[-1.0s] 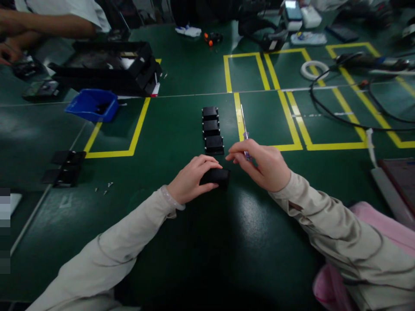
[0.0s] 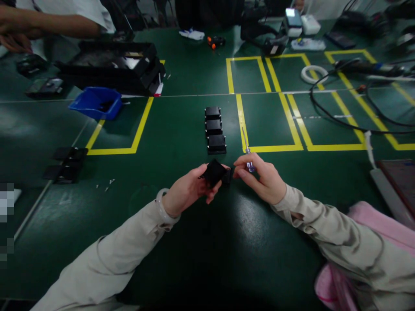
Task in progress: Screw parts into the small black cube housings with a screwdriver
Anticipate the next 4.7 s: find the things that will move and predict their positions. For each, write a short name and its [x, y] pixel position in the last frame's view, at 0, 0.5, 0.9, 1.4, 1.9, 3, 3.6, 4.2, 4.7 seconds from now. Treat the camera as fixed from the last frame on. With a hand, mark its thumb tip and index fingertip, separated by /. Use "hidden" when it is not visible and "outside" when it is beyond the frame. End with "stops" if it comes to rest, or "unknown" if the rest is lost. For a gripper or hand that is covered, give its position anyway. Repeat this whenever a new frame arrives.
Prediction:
small screwdriver with purple handle: [248, 151] [244, 152] [261, 138] [258, 145] [258, 145] [257, 146] [257, 146] [263, 138] [262, 139]
black housing cover: [214, 173] [224, 177] [243, 150] [245, 148] [245, 148] [244, 148] [244, 148] [243, 154] [237, 161]
black housing base: [226, 177] [226, 177] [226, 177] [222, 173] [221, 169] [221, 172] [223, 171] [223, 177] [220, 178]
left hand: [208, 163]/[228, 171] [222, 185]/[224, 170] [219, 188]/[219, 161] [216, 181]/[218, 167] [215, 178]/[215, 163] [218, 180]/[214, 166] [215, 172]/[217, 173] [218, 185]/[216, 171] [216, 185]/[216, 171]
right hand: [239, 173]/[236, 167] [228, 188]/[226, 170] [239, 167]/[243, 149] [241, 163]/[245, 149] [241, 163]/[245, 149] [241, 162]/[245, 149] [241, 162]/[245, 150] [238, 166]/[244, 150] [239, 169]/[239, 155]

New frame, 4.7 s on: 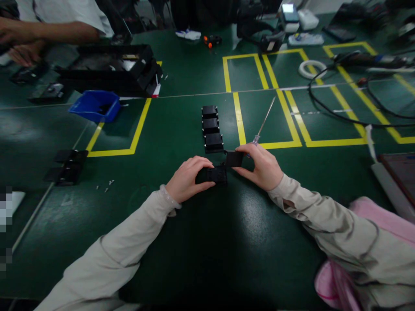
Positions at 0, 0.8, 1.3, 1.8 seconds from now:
small screwdriver with purple handle: [258, 136] [256, 138] [255, 139] [247, 143]
black housing cover: [234, 159] [234, 160] [233, 162] [226, 170]
black housing base: [215, 175] [144, 210] [112, 216] [38, 229]
left hand: [214, 184]/[214, 169] [141, 220]/[143, 203] unknown
right hand: [236, 166]/[235, 153] [235, 168]/[236, 153] [234, 171]/[235, 155] [230, 178]/[229, 163]

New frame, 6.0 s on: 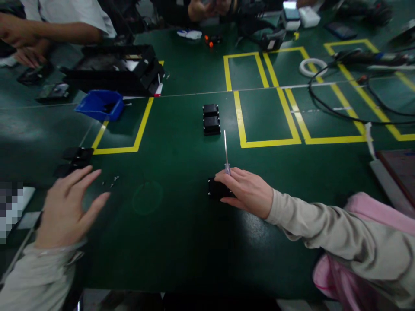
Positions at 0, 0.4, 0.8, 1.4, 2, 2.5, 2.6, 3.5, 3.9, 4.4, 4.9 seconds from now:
small screwdriver with purple handle: [227, 165] [259, 146] [250, 165] [244, 172] [235, 175] [237, 163] [234, 161] [237, 147] stops
black cube housing with screws: [219, 187] [220, 188] [220, 183] [221, 183] [220, 184] [219, 172] [219, 169] [219, 159] stops
right hand: [223, 196]/[216, 180] [251, 149]/[234, 142] [237, 161]/[240, 167] [232, 171]/[236, 177] [232, 175]/[233, 181] [232, 165]/[235, 167] [227, 160]/[235, 162] [229, 145]/[234, 144] stops

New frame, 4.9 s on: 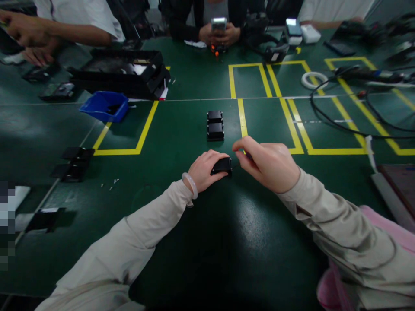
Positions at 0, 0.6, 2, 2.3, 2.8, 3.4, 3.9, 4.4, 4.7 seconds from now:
small screwdriver with purple handle: [243, 153] [244, 155] [242, 152] [241, 152] [242, 154] [240, 153] [249, 157] stops
left hand: [227, 173]/[228, 158] [226, 173]/[229, 158] [226, 173]/[228, 157] [226, 173]/[228, 157] [226, 173]/[227, 157] [226, 173]/[223, 160] [220, 170]/[219, 157] [221, 167]/[227, 150] [223, 167]/[230, 149]
right hand: [237, 154]/[237, 151] [235, 154]/[238, 154] [236, 154]/[236, 151] [239, 153]/[235, 150] [236, 155]/[237, 153] [234, 155]/[236, 151] [247, 153]/[250, 154] [253, 149]/[250, 148] [253, 146]/[252, 152]

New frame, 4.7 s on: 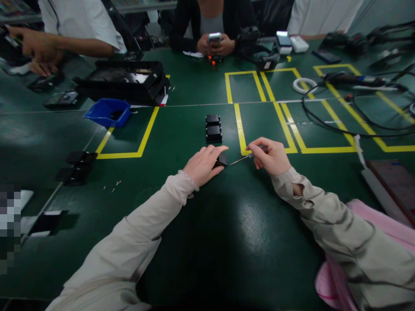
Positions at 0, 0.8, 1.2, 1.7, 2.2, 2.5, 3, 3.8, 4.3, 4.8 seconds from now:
right hand: [249, 146]/[248, 151] [253, 150]/[247, 151] stops

